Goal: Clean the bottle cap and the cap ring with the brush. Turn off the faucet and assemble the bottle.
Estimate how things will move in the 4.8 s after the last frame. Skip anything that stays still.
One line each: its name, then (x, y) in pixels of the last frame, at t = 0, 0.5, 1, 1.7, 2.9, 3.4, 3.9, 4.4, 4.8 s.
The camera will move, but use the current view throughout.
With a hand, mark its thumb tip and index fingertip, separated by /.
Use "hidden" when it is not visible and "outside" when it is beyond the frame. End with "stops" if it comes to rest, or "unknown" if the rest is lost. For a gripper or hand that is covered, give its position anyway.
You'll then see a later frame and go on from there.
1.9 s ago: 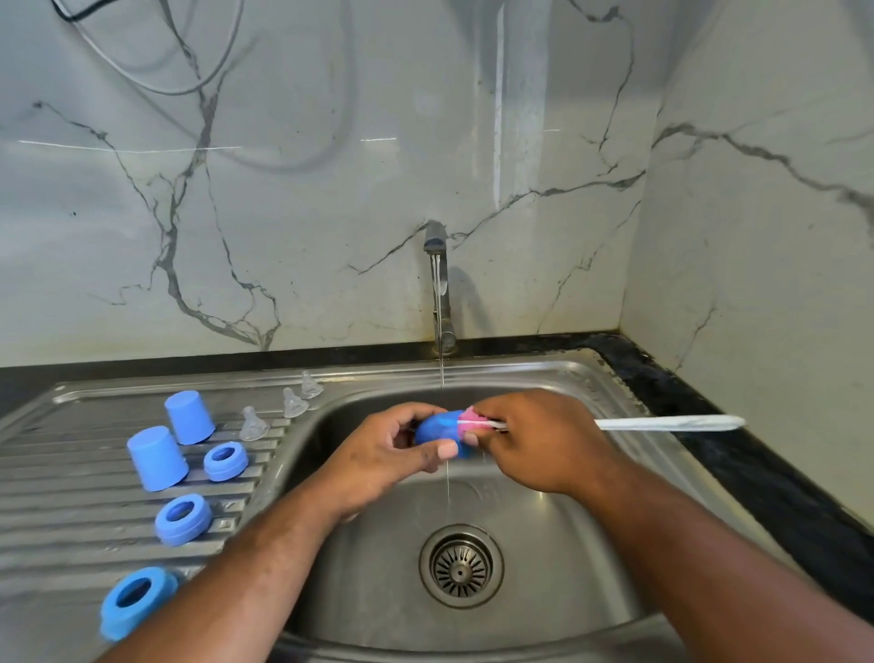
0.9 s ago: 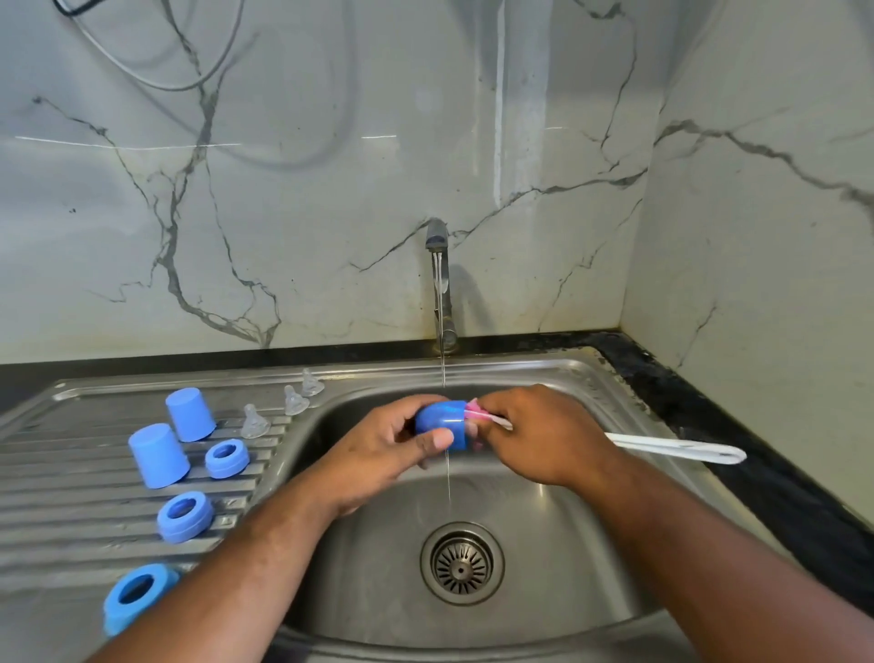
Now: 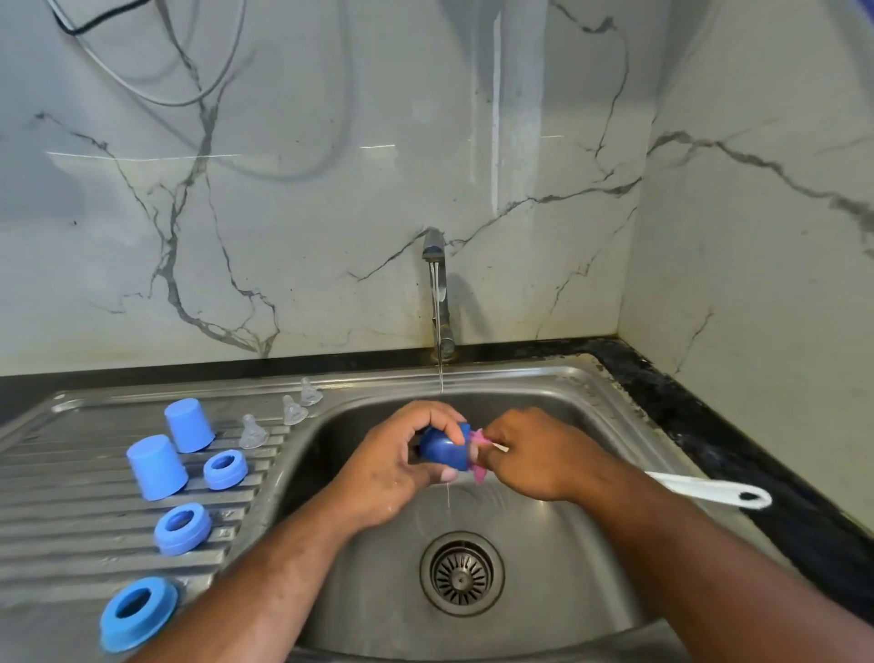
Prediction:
translucent dark blue bottle cap: (447, 447) (424, 425) (443, 420) (444, 402) (445, 425) stops
pink sponge brush with white handle: (621, 476) (638, 474) (638, 478) (805, 473) (763, 459) stops
left hand: (453, 475)/(458, 440) (441, 440)/(427, 411) (458, 427)/(441, 400) (458, 406)/(439, 387) (404, 386)/(431, 402) (392, 329)/(419, 331) (395, 310)/(430, 317) (421, 301)/(428, 304) (402, 415)/(408, 430)
right hand: (469, 446)/(491, 468) (505, 455)/(520, 446) (512, 457)/(525, 444) (694, 413)/(707, 400) (428, 430)/(447, 391) (427, 431)/(439, 404) (426, 432)/(449, 380) (430, 433)/(446, 386) (426, 432)/(438, 403)

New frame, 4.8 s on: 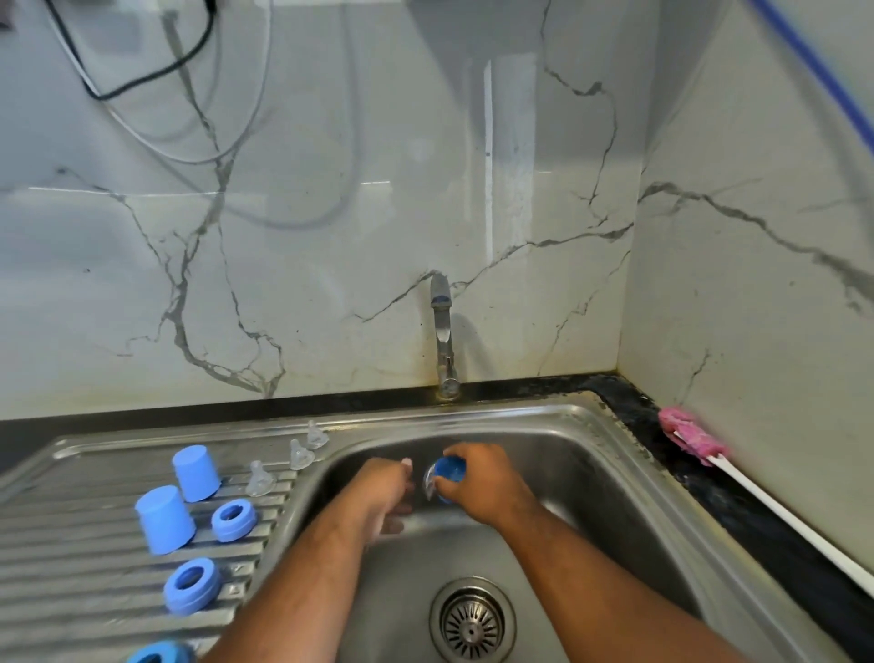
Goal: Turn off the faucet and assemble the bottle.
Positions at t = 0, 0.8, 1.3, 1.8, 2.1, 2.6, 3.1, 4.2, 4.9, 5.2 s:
translucent dark blue bottle cap: (448, 472) (447, 461) (439, 478) (475, 526) (492, 560) (497, 580) (221, 550) (78, 579) (76, 572) (76, 572)
left hand: (410, 459)/(415, 473) (466, 485)/(456, 440) (463, 501)/(446, 437) (470, 544)/(474, 490) (458, 572)/(455, 506) (456, 589)/(445, 515) (93, 513)/(127, 470) outside outside outside
right hand: (434, 477)/(445, 446) (479, 479)/(457, 491) (437, 474)/(448, 481) (468, 530)/(461, 504) (490, 560)/(480, 522) (488, 569)/(487, 521) (182, 534)/(196, 479) outside/(2, 528) outside outside

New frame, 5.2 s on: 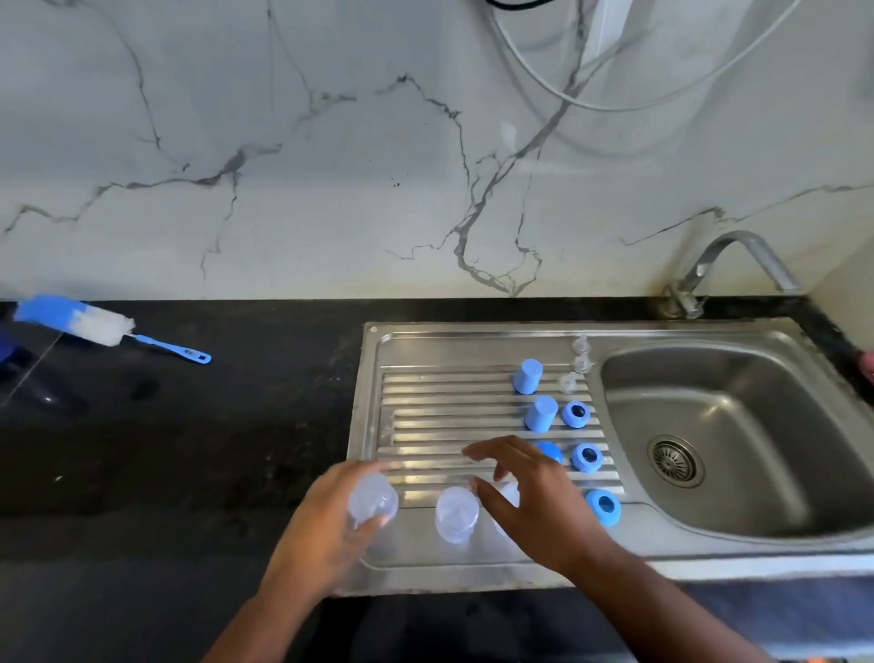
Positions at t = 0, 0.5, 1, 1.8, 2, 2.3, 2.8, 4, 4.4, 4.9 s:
teal-blue cap ring: (602, 507) (602, 507) (602, 507) (602, 507) (603, 507) (612, 487) (621, 451) (566, 411) (581, 428) (581, 439)
clear baby bottle: (371, 499) (553, 426) (590, 510) (583, 519) stops
clear silicone bottle nipple: (568, 383) (568, 383) (568, 383) (568, 383) (568, 383) (568, 383) (568, 383) (584, 369) (631, 391) (601, 424)
left hand: (388, 515)/(384, 465) (557, 442)/(529, 404) (564, 462)/(557, 433) (567, 466)/(569, 445) (571, 462)/(572, 443) (573, 458)/(575, 438) (647, 472)/(631, 418) (592, 425)/(571, 385) (610, 448)/(585, 407) (615, 460)/(596, 418)
right hand: (474, 481)/(466, 452) (578, 420)/(565, 404) (593, 537)/(586, 477) (636, 517)/(629, 463) (612, 519)/(593, 475) (615, 500)/(608, 470) (641, 428)/(608, 451) (590, 370)/(581, 361) (644, 397)/(620, 376) (611, 440)/(617, 425)

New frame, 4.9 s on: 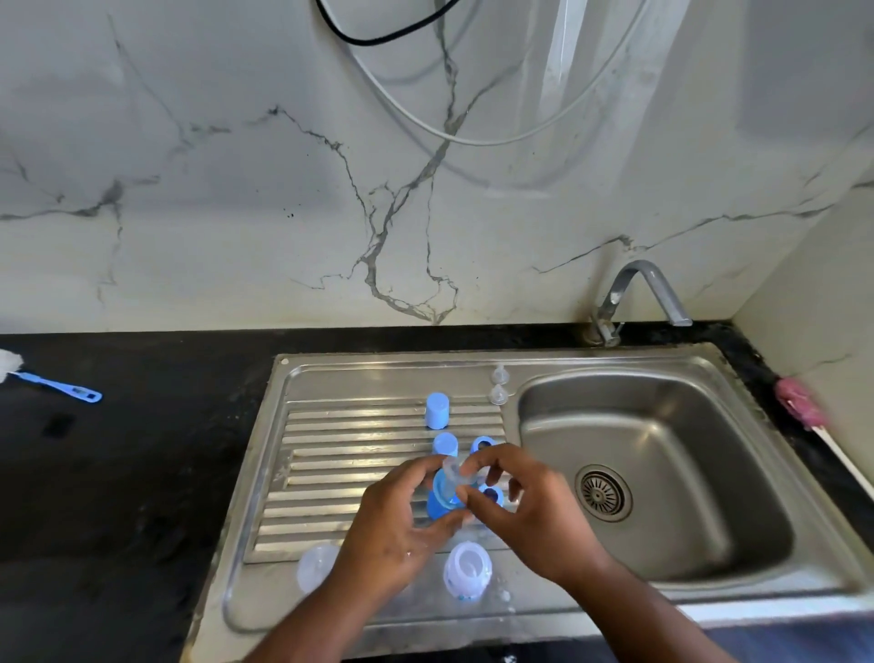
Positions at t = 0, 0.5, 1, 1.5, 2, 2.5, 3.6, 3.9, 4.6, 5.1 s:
teal-blue cap ring: (448, 489) (440, 498) (457, 502) (452, 504) (448, 487) (447, 467) (448, 485) (451, 484) (451, 469) (460, 473)
clear silicone bottle nipple: (455, 476) (449, 492) (457, 501) (454, 499) (467, 488) (466, 467) (465, 482) (465, 479) (474, 466) (482, 469)
left hand: (470, 515)/(457, 467) (463, 520)/(448, 471) (478, 533)/(462, 478) (450, 497)/(449, 484) (435, 464)/(451, 455) (460, 482)/(457, 444) (451, 472)/(470, 450) (448, 469)/(471, 451) (471, 489)/(457, 442) (473, 508)/(465, 443)
right hand: (464, 494)/(467, 478) (454, 511)/(451, 490) (471, 499)/(462, 506) (460, 496)/(462, 496) (465, 491)/(465, 483) (474, 473)/(465, 462) (470, 484)/(467, 470) (472, 476)/(470, 468) (482, 470)/(479, 453) (478, 480)/(482, 463)

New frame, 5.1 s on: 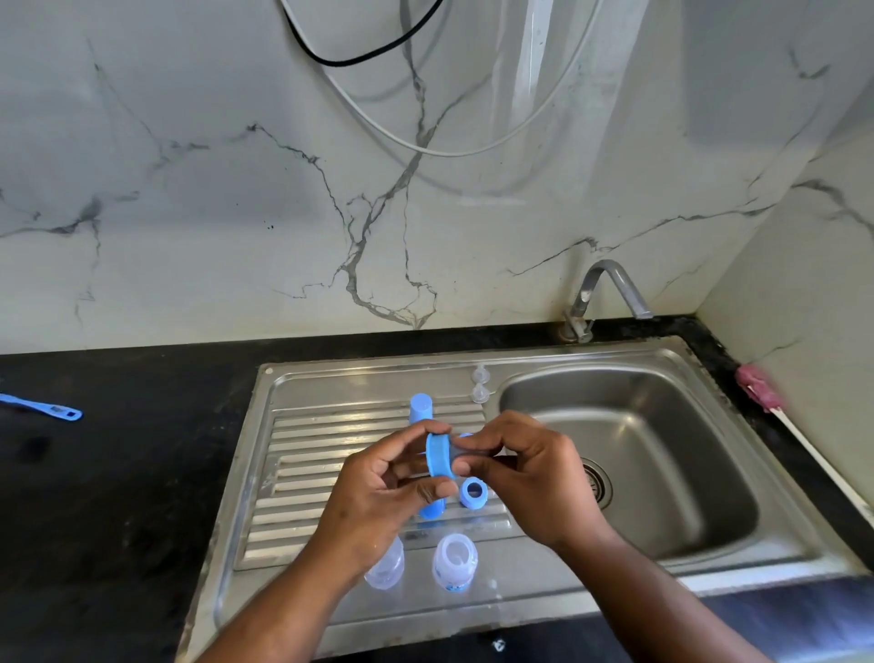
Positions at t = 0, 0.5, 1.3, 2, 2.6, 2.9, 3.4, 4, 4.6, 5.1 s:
teal-blue cap ring: (438, 457) (434, 465) (483, 492) (502, 496) (470, 467) (442, 466) (431, 484) (454, 484) (466, 488) (446, 489)
clear baby bottle: (455, 562) (455, 562) (455, 562) (466, 545) (427, 477) (393, 482) (383, 500) (410, 499) (424, 500) (405, 500)
clear silicone bottle nipple: (462, 455) (462, 461) (510, 487) (528, 489) (497, 459) (470, 458) (459, 475) (481, 473) hidden hidden
left hand: (453, 491)/(445, 432) (443, 492)/(441, 439) (489, 554)/(478, 481) (476, 557)/(476, 507) (446, 481)/(437, 442) (421, 506)/(414, 453) (417, 523)/(413, 463) (444, 523)/(435, 462) (457, 518)/(449, 459) (439, 522)/(438, 460)
right hand: (458, 466)/(461, 449) (456, 467)/(457, 451) (497, 496)/(498, 476) (518, 501)/(518, 480) (485, 472)/(484, 447) (462, 473)/(457, 448) (448, 475)/(440, 461) (460, 499)/(454, 463) (463, 462)/(458, 418) (451, 466)/(442, 443)

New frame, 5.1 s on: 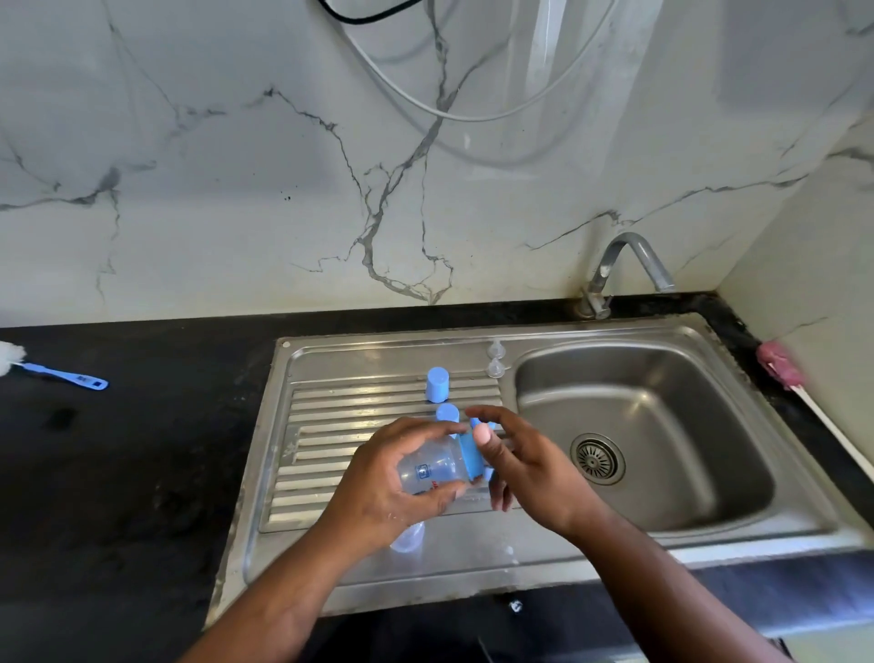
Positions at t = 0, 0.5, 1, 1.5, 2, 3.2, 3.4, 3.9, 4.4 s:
translucent dark blue bottle cap: (450, 471) (450, 471) (450, 471) (450, 471) (450, 471) (460, 415) (445, 438) (443, 447) (408, 414)
teal-blue cap ring: (470, 455) (473, 462) (482, 467) (470, 463) (417, 447) (413, 435) (423, 446) (423, 456) (394, 428)
clear baby bottle: (430, 465) (432, 470) (444, 475) (434, 474) (379, 459) (379, 444) (388, 455) (385, 467) (363, 444)
clear silicone bottle nipple: hidden (499, 453) (506, 457) (493, 454) (439, 431) (432, 424) hidden hidden hidden
left hand: (463, 486)/(461, 427) (468, 492)/(465, 428) (476, 487)/(473, 460) (468, 489)/(457, 452) (416, 473)/(404, 435) (413, 461)/(398, 423) (424, 474)/(409, 432) (424, 485)/(409, 443) (407, 461)/(391, 410)
right hand: (475, 432)/(465, 411) (474, 444)/(470, 401) (490, 464)/(475, 440) (472, 454)/(461, 444) (467, 425)/(462, 409) (468, 437)/(461, 399) (460, 455)/(446, 417) (443, 452)/(436, 427) (400, 412)/(411, 406)

